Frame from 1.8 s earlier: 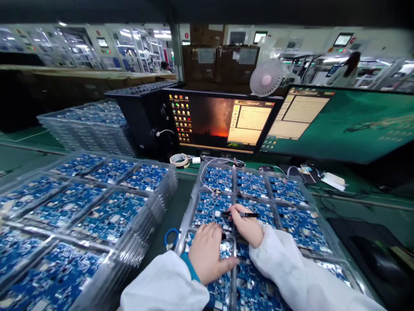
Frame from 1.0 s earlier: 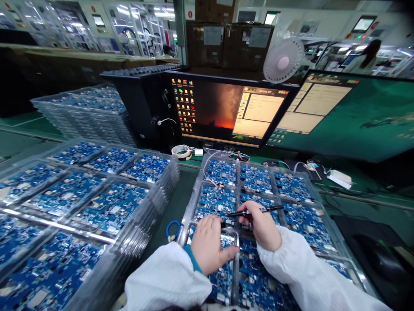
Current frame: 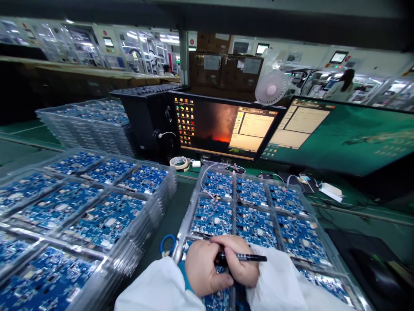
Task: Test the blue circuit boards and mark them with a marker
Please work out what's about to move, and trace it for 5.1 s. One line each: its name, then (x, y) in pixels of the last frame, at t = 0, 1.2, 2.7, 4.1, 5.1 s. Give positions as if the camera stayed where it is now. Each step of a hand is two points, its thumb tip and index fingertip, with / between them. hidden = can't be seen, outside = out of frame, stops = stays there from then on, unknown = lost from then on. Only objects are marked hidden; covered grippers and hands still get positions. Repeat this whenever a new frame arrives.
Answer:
black marker pen: (243, 257) (234, 230) (233, 228) (283, 221) (288, 238)
black marker cap: (220, 257) (218, 237) (216, 234) (259, 222) (265, 234)
white USB test cable: (202, 181) (212, 170) (213, 170) (232, 165) (232, 165)
left hand: (234, 284)/(223, 260) (233, 260)/(221, 242) (229, 253)/(220, 240) (279, 249)/(253, 231) (281, 260)/(262, 238)
right hand: (227, 248)/(214, 240) (221, 181)/(222, 188) (218, 174)/(221, 179) unknown

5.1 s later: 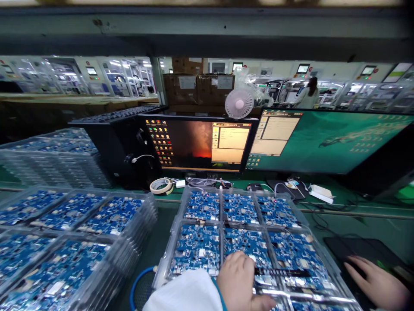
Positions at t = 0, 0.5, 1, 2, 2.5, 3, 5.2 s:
black marker pen: (282, 272) (281, 272) (285, 278) (321, 228) (307, 213) (315, 219) hidden
left hand: outside/(256, 274) outside/(256, 272) (256, 269)/(252, 269) (272, 305)/(254, 279) (272, 297)/(256, 279) (273, 294)/(257, 271) unknown

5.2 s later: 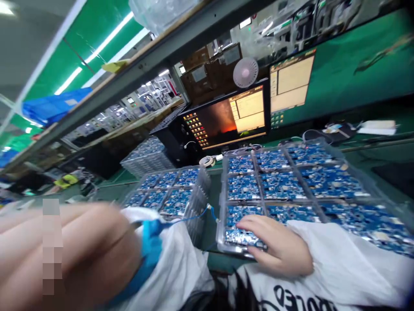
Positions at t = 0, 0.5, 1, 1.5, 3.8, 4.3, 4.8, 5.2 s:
black marker pen: hidden hidden hidden (152, 145) (215, 134) (181, 147) (202, 141) (278, 143)
black marker cap: hidden hidden hidden (180, 154) (213, 151) (218, 151) (225, 153) (299, 178)
right hand: (253, 250)/(237, 229) (256, 293)/(235, 277) outside (234, 249)/(221, 231) (229, 297)/(211, 300) (240, 288)/(223, 291) outside outside

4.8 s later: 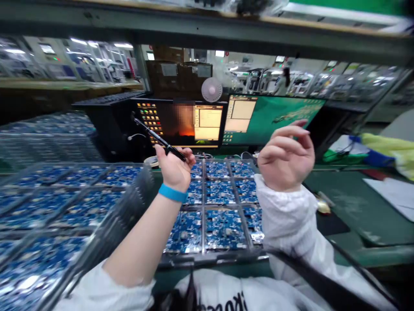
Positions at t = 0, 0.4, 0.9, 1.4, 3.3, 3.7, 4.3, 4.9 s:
black marker pen: (155, 136) (223, 153) (239, 168) (251, 190) (287, 177) (273, 191) (241, 188) (242, 194)
black marker cap: (178, 155) (232, 182) (240, 185) (250, 207) (280, 196) (268, 208) (233, 197) (232, 204)
left hand: (153, 147)/(179, 152) (224, 178)/(246, 186) (254, 196)/(251, 179) (258, 212)/(251, 200) (295, 201)/(288, 201) (278, 213)/(267, 203) (242, 200)/(242, 203) (240, 211)/(236, 208)
right hand: (296, 136)/(304, 124) (334, 143)/(338, 136) (267, 151)/(262, 150) (256, 147)/(248, 150) unknown

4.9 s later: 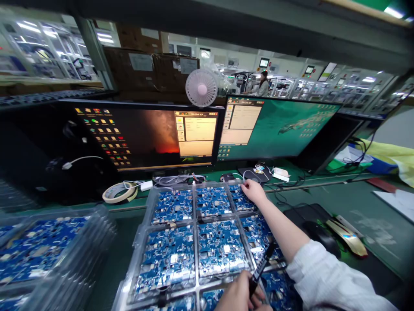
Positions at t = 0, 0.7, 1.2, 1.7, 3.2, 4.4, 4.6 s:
black marker pen: (264, 261) (259, 259) (257, 258) (258, 258) (257, 254) hidden hidden
white USB test cable: (247, 171) (242, 174) (224, 175) stops
left hand: outside/(260, 294) (270, 307)/(258, 288) outside/(258, 290) outside/(259, 292) (262, 292)/(253, 285) unknown
right hand: (241, 185)/(244, 188) (240, 178)/(241, 183) (213, 188)/(216, 192) (212, 187)/(215, 192) (322, 223)/(323, 223) (321, 215)/(322, 216) (290, 233)/(280, 219)

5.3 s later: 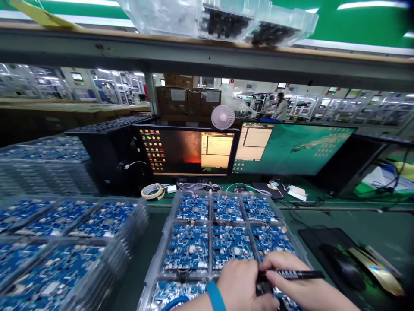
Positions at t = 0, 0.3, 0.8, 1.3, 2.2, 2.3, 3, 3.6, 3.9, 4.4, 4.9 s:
black marker pen: (292, 275) (285, 284) (215, 204) (211, 209) (216, 208) (213, 210) (198, 204) (202, 206) (199, 202) stops
black marker cap: (261, 276) (245, 275) hidden hidden (195, 220) (197, 220) (189, 215) stops
white USB test cable: (210, 187) (210, 187) (210, 187) (210, 187) (210, 187) (210, 187) (210, 187) (205, 187) (211, 189) (214, 220) (217, 223)
left hand: (278, 300)/(263, 280) (255, 285)/(243, 279) (212, 237)/(202, 225) (213, 238)/(202, 226) (205, 229)/(197, 223) (206, 229)/(197, 224) (197, 222)/(192, 217) (202, 223)/(194, 220) (199, 220)/(192, 217) (197, 217)/(193, 217) (197, 217)/(193, 216)
right hand: (268, 274)/(262, 276) (264, 280)/(247, 267) (208, 201)/(206, 206) (204, 205)/(204, 211) (207, 205)/(205, 213) (204, 207)/(203, 214) (197, 215)/(197, 209) (194, 192)/(196, 197) (216, 191)/(219, 199) (232, 225)/(237, 234) (231, 225)/(237, 235)

